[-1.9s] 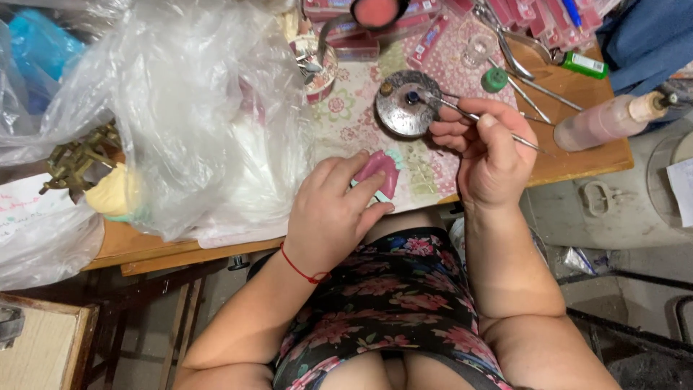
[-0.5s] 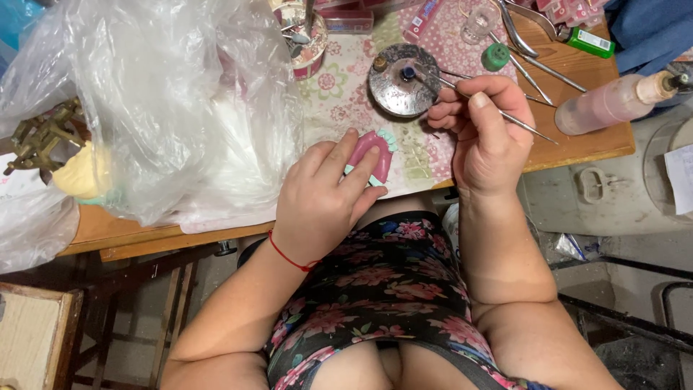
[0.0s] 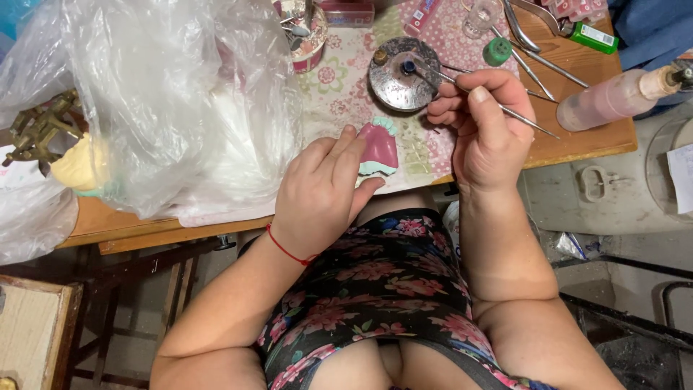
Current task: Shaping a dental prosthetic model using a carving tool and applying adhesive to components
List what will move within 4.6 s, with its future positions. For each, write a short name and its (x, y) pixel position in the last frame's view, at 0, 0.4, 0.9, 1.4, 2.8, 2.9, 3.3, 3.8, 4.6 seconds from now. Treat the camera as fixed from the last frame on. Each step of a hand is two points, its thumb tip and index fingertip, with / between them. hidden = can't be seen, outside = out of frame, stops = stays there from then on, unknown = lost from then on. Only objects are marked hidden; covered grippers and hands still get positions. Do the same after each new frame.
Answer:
metal wax carving tool: (489, 102) (493, 102) (493, 102) (491, 103) (455, 205) (456, 207) (506, 107) (489, 105) (492, 157)
left hand: (384, 174)/(362, 139) (372, 169)/(376, 148) (390, 179)/(376, 149) (388, 179)/(376, 152) (387, 178)/(376, 150) (387, 179)/(375, 152) (380, 178)/(375, 155) (362, 184)/(364, 160) (382, 176)/(374, 163)
right hand: (473, 89)/(463, 84) (477, 89)/(465, 84) (476, 88)/(466, 83) (477, 89)/(464, 83) (430, 190)/(443, 198) (430, 192)/(442, 198) (474, 90)/(478, 81) (466, 87)/(455, 71) (456, 140)/(446, 133)

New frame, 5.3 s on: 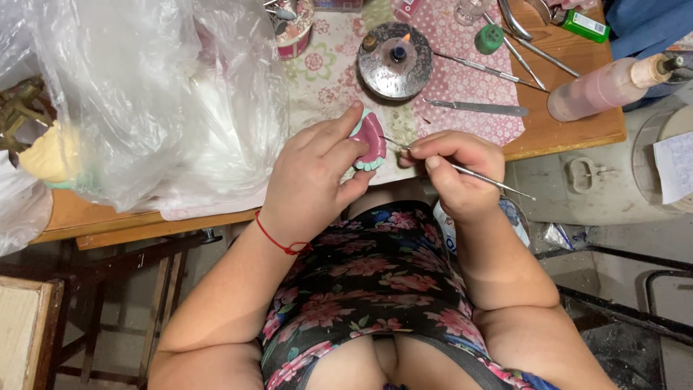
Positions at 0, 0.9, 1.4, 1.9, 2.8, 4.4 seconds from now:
green dental model with pink wax: (368, 142) (369, 141) (376, 145) (370, 144) (255, 199) (570, 312)
metal wax carving tool: (459, 168) (454, 161) (545, 47) hidden hidden hidden
crumpled clear plastic bag: (152, 95) (152, 95) (152, 95) (152, 95) (152, 95) (500, 213)
left hand: (369, 169)/(361, 157) (370, 168)/(361, 155) (372, 166)/(363, 149) (373, 166)/(364, 152) (294, 202)/(281, 185) (472, 282)/(478, 254)
right hand: (427, 154)/(415, 154) (417, 145)/(405, 142) (550, 66)/(542, 7) unknown

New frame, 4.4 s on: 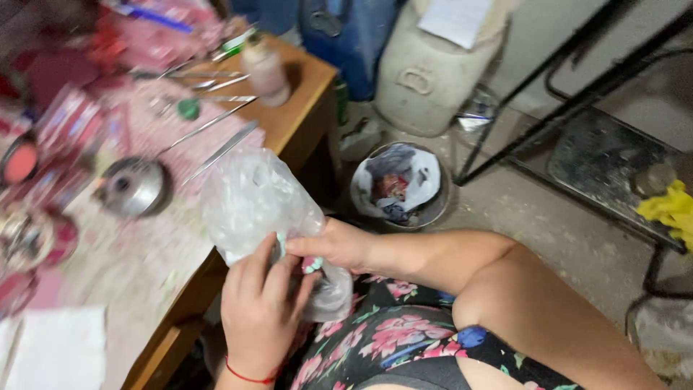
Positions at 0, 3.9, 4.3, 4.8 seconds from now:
green dental model with pink wax: (300, 256) (403, 97) hidden hidden
crumpled clear plastic bag: (265, 217) (406, 97) hidden hidden
clear plastic bag with green casts and note: hidden hidden (100, 310) (9, 388)
left hand: (313, 270)/(292, 251) (335, 287)/(321, 280) outside outside

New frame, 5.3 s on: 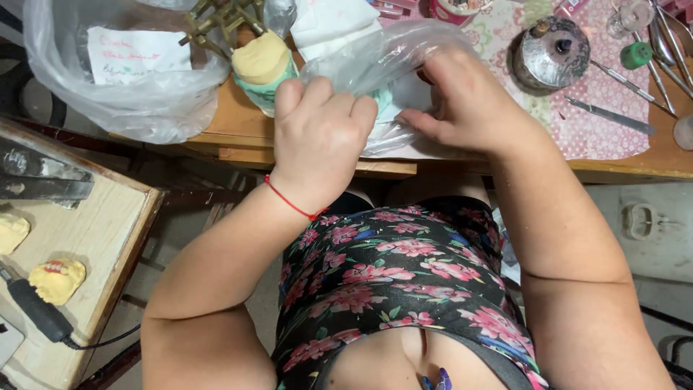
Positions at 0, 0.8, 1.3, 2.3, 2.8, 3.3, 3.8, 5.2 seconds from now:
clear plastic bag with green casts and note: (379, 87) (408, 74) (413, 78) (398, 83) (394, 85) (392, 74) (378, 67) (405, 68)
left hand: (346, 98)/(352, 126) (358, 122)/(356, 106) (346, 100)/(354, 80) (345, 87)/(328, 81) (339, 82)/(327, 90) (346, 80)/(328, 78) (338, 67)/(324, 52) (423, 125)/(440, 97)
right hand: (401, 113)/(418, 78) (507, 118)/(512, 103) (528, 131)/(512, 98) (425, 134)/(391, 119) (425, 126)/(394, 120) (392, 94)/(396, 96) (349, 72)/(363, 82) (602, 132)/(595, 116)

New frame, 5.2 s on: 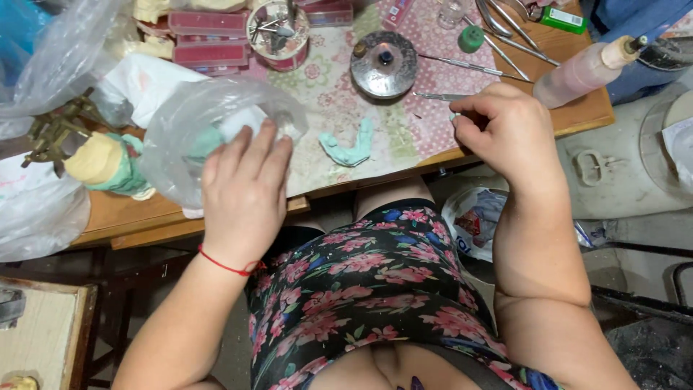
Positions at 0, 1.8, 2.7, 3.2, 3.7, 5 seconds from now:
clear plastic bag with green casts and note: (217, 135) (212, 120) stops
red and black glue box: hidden hidden (383, 307) (284, 167) (283, 110) (300, 129)
small glue tube with white nozzle: hidden hidden hidden (477, 246) (449, 233) (352, 237)
left hand: (283, 167)/(286, 140) (316, 189)/(313, 172) (384, 336)/(402, 258) (296, 197)/(284, 171) (300, 134)/(276, 130) (339, 240)/(328, 232)
right hand: (463, 119)/(454, 106) outside (402, 316)/(397, 311) (483, 250)/(462, 254) (447, 238)/(425, 214) (345, 241)/(344, 233)

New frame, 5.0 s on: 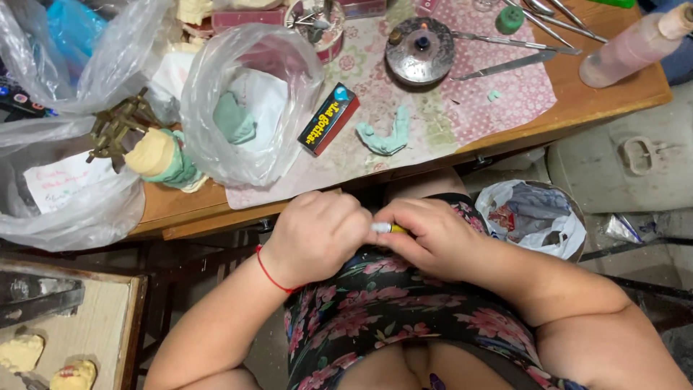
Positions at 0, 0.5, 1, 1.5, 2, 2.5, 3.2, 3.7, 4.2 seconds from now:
small glue tube with white nozzle: (387, 227) (437, 176) (377, 194) (355, 217) (356, 220) (394, 192) (414, 207) (417, 207) (410, 280)
metal cutting nippers: outside outside outside outside outside (496, 183) (451, 225) (453, 231) (570, 171)
left hand: (374, 229)/(363, 222) (359, 181)/(332, 165) (386, 208)/(385, 188) (362, 226)/(365, 209) (364, 227)/(367, 209) (390, 203)/(401, 193) (411, 217)/(397, 202) (413, 214)/(411, 226) (409, 278)/(434, 291)
right hand: (379, 232)/(377, 224) (428, 186)/(424, 167) (531, 3)/outside outside outside (484, 213)/(481, 205) (469, 239)/(431, 222) (467, 224)/(444, 227) (546, 160)/(544, 137)

